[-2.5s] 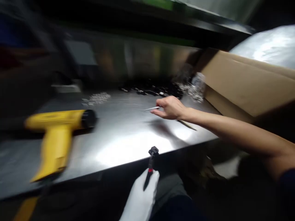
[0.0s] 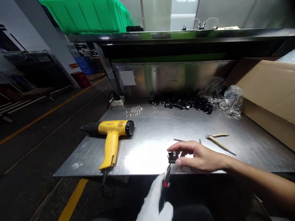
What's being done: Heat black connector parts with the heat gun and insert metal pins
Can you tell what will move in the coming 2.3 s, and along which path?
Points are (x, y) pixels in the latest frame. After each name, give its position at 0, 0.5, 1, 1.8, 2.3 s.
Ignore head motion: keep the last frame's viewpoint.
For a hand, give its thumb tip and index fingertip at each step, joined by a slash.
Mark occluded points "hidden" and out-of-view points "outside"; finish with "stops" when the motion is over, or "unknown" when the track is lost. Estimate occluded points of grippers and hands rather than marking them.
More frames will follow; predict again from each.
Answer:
red and black pliers: hidden (163, 190) (166, 192) (166, 196) (167, 199)
black connector part: (172, 157) (170, 160) (172, 170) (171, 172) (171, 174)
right hand: (178, 166)/(168, 152) (173, 173)/(169, 159) (178, 187)/(174, 170) (176, 191)/(171, 173) (174, 191)/(167, 176)

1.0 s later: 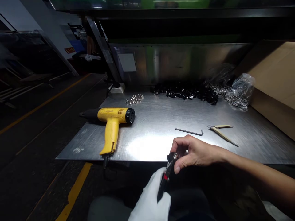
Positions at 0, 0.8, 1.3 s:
red and black pliers: (165, 177) (165, 181) (166, 184)
left hand: (167, 190)/(168, 168) (167, 194)/(169, 171) (168, 188)/(174, 191)
right hand: (178, 175)/(175, 158) (176, 178)/(171, 161) (174, 178)/(167, 164)

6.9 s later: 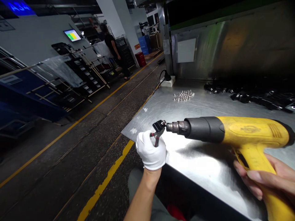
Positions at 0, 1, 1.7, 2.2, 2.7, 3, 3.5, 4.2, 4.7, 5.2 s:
yellow heat gun: (245, 135) (246, 134) (244, 134) (244, 133) (244, 133) (243, 133) (243, 133) (240, 136) stops
left hand: (154, 138)/(153, 135) (154, 137)/(153, 134) (155, 137)/(153, 134) (155, 138)/(153, 134) (154, 137)/(153, 134) (154, 137)/(153, 134) (155, 136)/(152, 134) (159, 133)/(151, 134) stops
right hand: (249, 173)/(239, 171) (251, 173)/(239, 170) (252, 171)/(240, 171) (254, 170)/(240, 172) (253, 169)/(239, 173) (253, 169)/(240, 173) (253, 169)/(239, 172) (253, 169)/(242, 176) (254, 172)/(244, 179) (255, 171)/(243, 181)

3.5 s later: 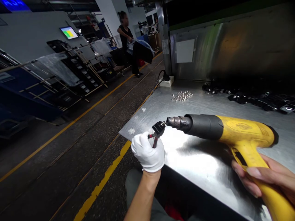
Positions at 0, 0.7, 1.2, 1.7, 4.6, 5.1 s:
yellow heat gun: (240, 134) (238, 136) (238, 137) (239, 138) (235, 138) (235, 137)
red and black pliers: (154, 138) (154, 137) (153, 138) (154, 138) (155, 159) (155, 160)
black connector part: (159, 128) (159, 128) (159, 127) (159, 127) (163, 151) (163, 152)
left hand: (154, 137)/(150, 135) (158, 133)/(149, 134) (157, 134)/(148, 133) (157, 133)/(149, 134) (158, 167)/(161, 173) (158, 167)/(161, 173)
right hand: (250, 169)/(236, 172) (250, 169)/(239, 176) (251, 171)/(241, 179) (252, 171)/(240, 181) (257, 179)/(250, 172) unknown

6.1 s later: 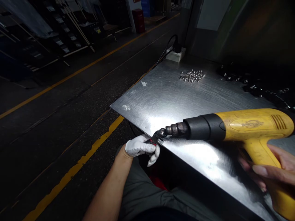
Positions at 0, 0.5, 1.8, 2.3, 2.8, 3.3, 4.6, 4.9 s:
yellow heat gun: (250, 128) (250, 129) (197, 106) (160, 87) (156, 82) stops
red and black pliers: (152, 142) (151, 142) (143, 151) (98, 173) (158, 142) (199, 128) (197, 131) (200, 132)
black connector part: (162, 134) (162, 134) (148, 134) (99, 152) (165, 119) (213, 122) (208, 131) (212, 130)
left hand: (155, 150)/(157, 156) (154, 150)/(157, 156) (149, 155)/(153, 163) (106, 178)/(118, 179) (184, 151)/(174, 153) (205, 137)/(200, 128) (203, 140)/(192, 132) (204, 138)/(193, 134)
right hand: (256, 171)/(245, 162) (255, 171)/(245, 162) (191, 116)/(187, 121) (138, 98)/(146, 97) (247, 149)/(251, 143) (277, 151)/(265, 147) (265, 156)/(251, 153) (265, 155)/(253, 153)

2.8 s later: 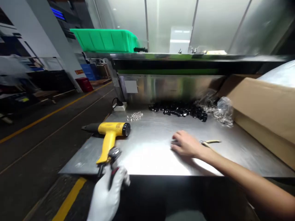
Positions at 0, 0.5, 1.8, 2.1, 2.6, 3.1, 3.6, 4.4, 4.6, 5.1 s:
red and black pliers: (114, 169) (145, 148) (148, 151) (150, 151) (153, 149) (155, 149) (156, 150) (152, 156) (152, 156) (144, 154)
black connector part: (115, 153) (153, 140) (156, 147) (158, 145) (160, 143) (162, 142) (163, 143) (161, 153) (161, 153) (150, 144)
metal hex key: (175, 142) (180, 134) (177, 138) (177, 138) (177, 137) (178, 139) (180, 140) (179, 145) (180, 145) (173, 138)
left hand: (130, 164)/(130, 172) (151, 151)/(147, 148) (153, 155)/(146, 153) (154, 153)/(146, 155) (157, 152)/(149, 155) (160, 150)/(151, 156) (160, 152)/(151, 157) (157, 158)/(148, 160) (156, 158)/(148, 159) (148, 152)/(144, 156)
right hand: (171, 146)/(173, 141) (178, 139)/(177, 140) (176, 144)/(172, 146) (176, 144)/(174, 146) (176, 143)/(175, 147) (176, 144)/(182, 151) (178, 146)/(183, 153) (180, 149)/(187, 156) (180, 149)/(182, 156) (174, 140)/(174, 143)

